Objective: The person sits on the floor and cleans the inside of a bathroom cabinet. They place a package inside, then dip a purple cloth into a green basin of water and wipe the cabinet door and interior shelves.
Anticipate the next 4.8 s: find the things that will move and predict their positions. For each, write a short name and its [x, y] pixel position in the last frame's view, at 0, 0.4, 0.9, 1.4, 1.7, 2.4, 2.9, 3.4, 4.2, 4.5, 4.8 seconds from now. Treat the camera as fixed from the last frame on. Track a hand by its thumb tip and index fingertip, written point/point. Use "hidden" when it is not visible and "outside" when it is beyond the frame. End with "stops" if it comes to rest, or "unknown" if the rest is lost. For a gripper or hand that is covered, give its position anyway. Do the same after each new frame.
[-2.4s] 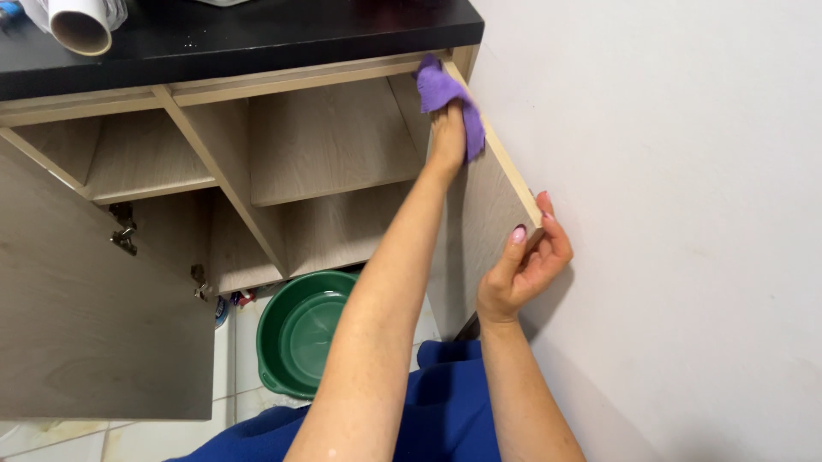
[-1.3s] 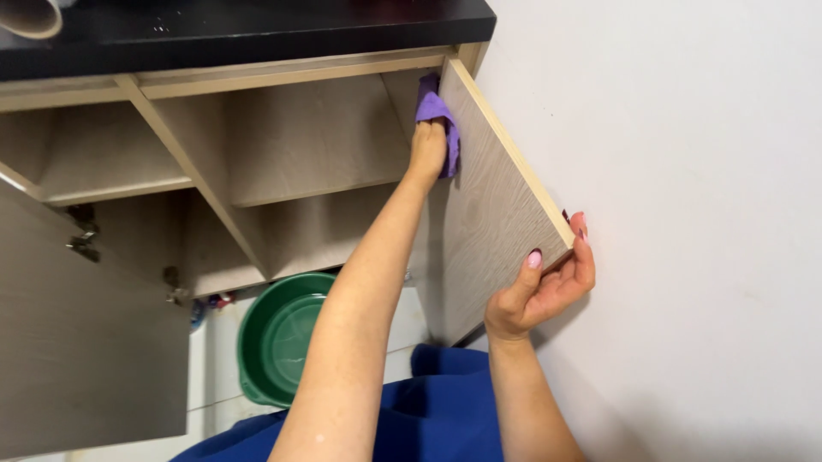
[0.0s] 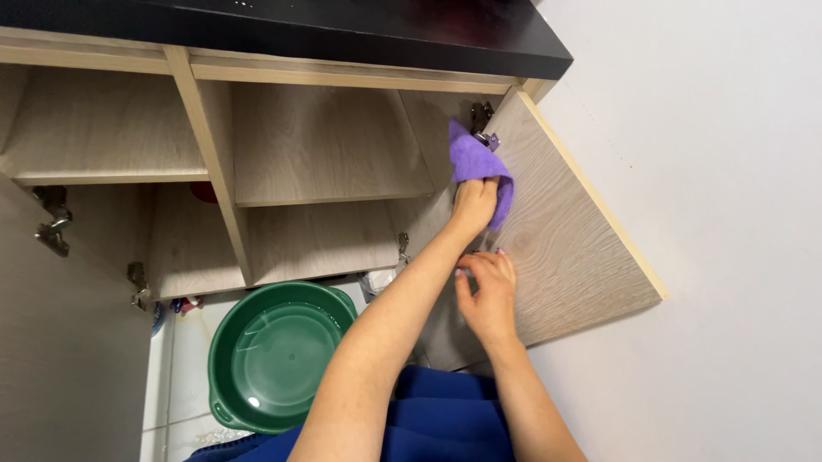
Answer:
purple cloth: [480, 168] [478, 136] [482, 130] [471, 154] [469, 155] [478, 120] [482, 142] [485, 161] [525, 129] [567, 150] [535, 173]
left hand: [494, 172]/[491, 167] [484, 135]/[483, 134] [480, 101]/[471, 103] [479, 117]/[475, 121] [480, 119]/[480, 123] [476, 102]/[467, 103] [486, 138]/[483, 131] [496, 156]/[492, 161] [547, 131]/[527, 121] [604, 160]/[576, 125] [561, 169]/[530, 140]
right hand: [461, 273]/[461, 262] [449, 274]/[449, 264] [447, 273]/[446, 265] [445, 275]/[445, 266] [446, 276]/[445, 268] [451, 272]/[449, 263] [444, 280]/[448, 264] [442, 284]/[446, 270] [442, 289]/[446, 282] [431, 306]/[437, 279] [419, 307]/[422, 284]

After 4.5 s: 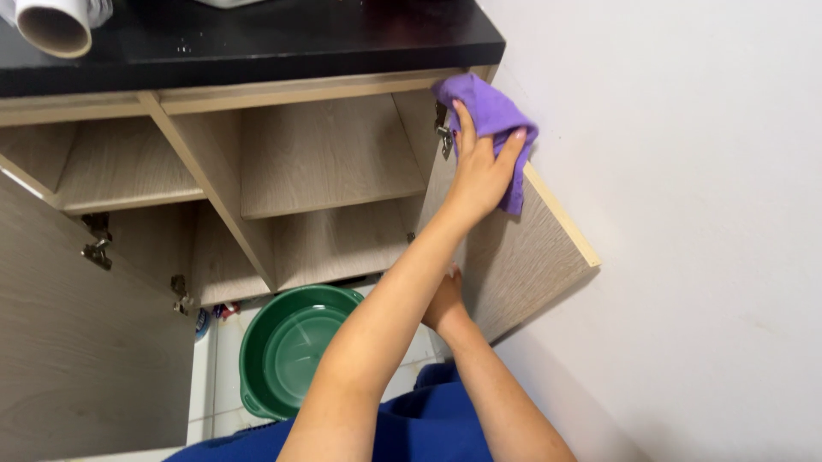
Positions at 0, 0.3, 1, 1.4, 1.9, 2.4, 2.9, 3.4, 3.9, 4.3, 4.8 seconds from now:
purple cloth: [492, 128] [476, 155] [448, 230] [510, 180] [462, 205] [534, 205] [469, 253] [540, 218] [545, 207] [520, 225] [494, 277]
light wood cabinet door: [503, 223] [503, 223] [503, 223] [503, 223] [503, 223] [503, 223] [503, 223] [503, 223] [481, 216] [469, 226] [483, 233]
left hand: [520, 131]/[501, 105] [493, 147]/[472, 126] [451, 205]/[450, 207] [539, 191]/[524, 155] [466, 193]/[465, 202] [565, 244]/[548, 202] [475, 236]/[481, 249] [594, 254]/[573, 198] [575, 258]/[571, 207] [543, 266]/[538, 209] [523, 308]/[500, 259]
right hand: [402, 289]/[406, 264] [383, 289]/[387, 269] [338, 334]/[333, 297] [372, 289]/[374, 273] [389, 323]/[393, 300] [347, 348]/[351, 325] [340, 360]/[343, 337] [376, 325]/[378, 308] [458, 320]/[458, 312] [582, 271]/[561, 228] [586, 241]/[550, 209]

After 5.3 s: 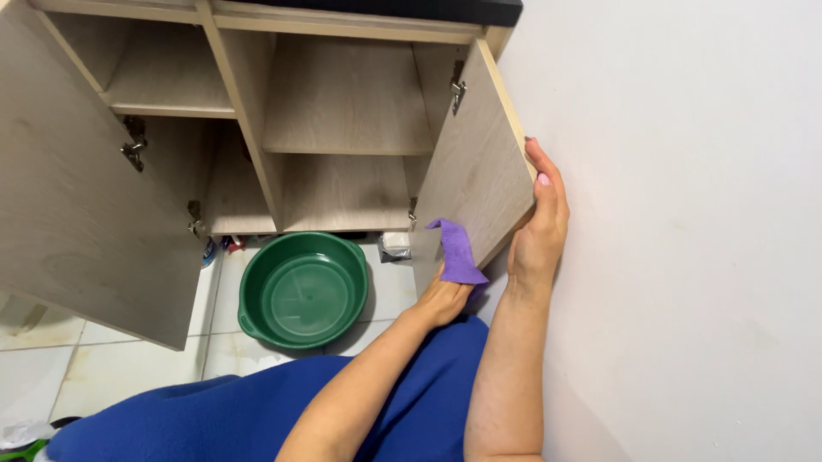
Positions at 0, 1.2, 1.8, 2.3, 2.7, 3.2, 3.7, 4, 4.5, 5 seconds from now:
purple cloth: [457, 255] [439, 235] [440, 227] [478, 166] [431, 210] [415, 250] [475, 143] [433, 204] [447, 178] [499, 117]
light wood cabinet door: [477, 182] [443, 150] [438, 145] [432, 137] [435, 135] [436, 134] [432, 132] [438, 137] [439, 135] [445, 132]
left hand: [475, 278]/[470, 247] [450, 227]/[435, 227] [455, 232]/[451, 219] [493, 206]/[481, 165] [443, 211]/[443, 204] [421, 232]/[427, 241] [491, 171]/[485, 139] [442, 200]/[441, 198] [462, 181]/[462, 169] [494, 128]/[484, 90]
right hand: [546, 176]/[530, 145] [508, 177]/[505, 146] [503, 186]/[509, 144] [492, 182]/[495, 140] [492, 181]/[495, 139] [499, 177]/[499, 141] [492, 179]/[494, 141] [502, 184]/[503, 146] [501, 179]/[500, 141] [509, 177]/[509, 148]

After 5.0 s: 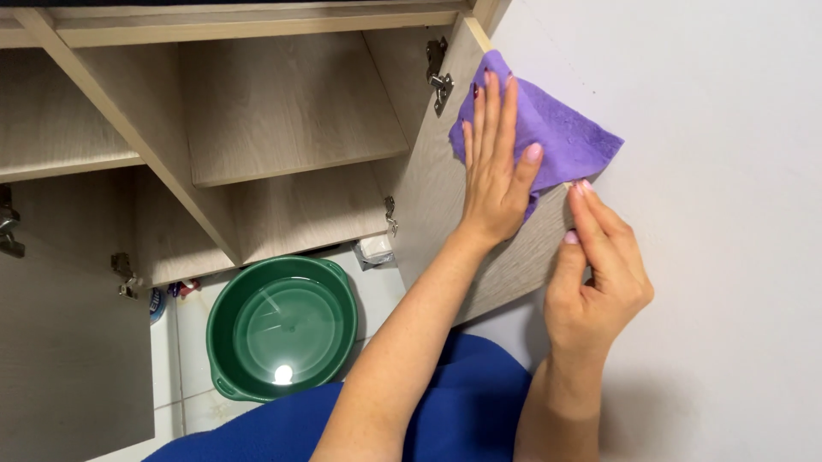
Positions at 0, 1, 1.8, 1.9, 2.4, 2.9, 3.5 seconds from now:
purple cloth: [533, 131] [451, 148] [437, 138] [427, 156] [410, 190] [401, 215] [469, 159]
light wood cabinet door: [479, 184] [473, 191] [471, 192] [470, 191] [462, 174] [468, 163] [456, 166]
left hand: [531, 150]/[504, 93] [469, 144]/[452, 116] [450, 134]/[432, 115] [439, 151]/[422, 136] [418, 186]/[407, 176] [407, 213]/[397, 205] [495, 179]/[466, 135]
right hand: [577, 231]/[577, 196] [560, 241]/[567, 195] [566, 237]/[569, 201] [563, 235]/[567, 198] [559, 232]/[565, 193] [558, 230]/[573, 195] [563, 228]/[554, 195]

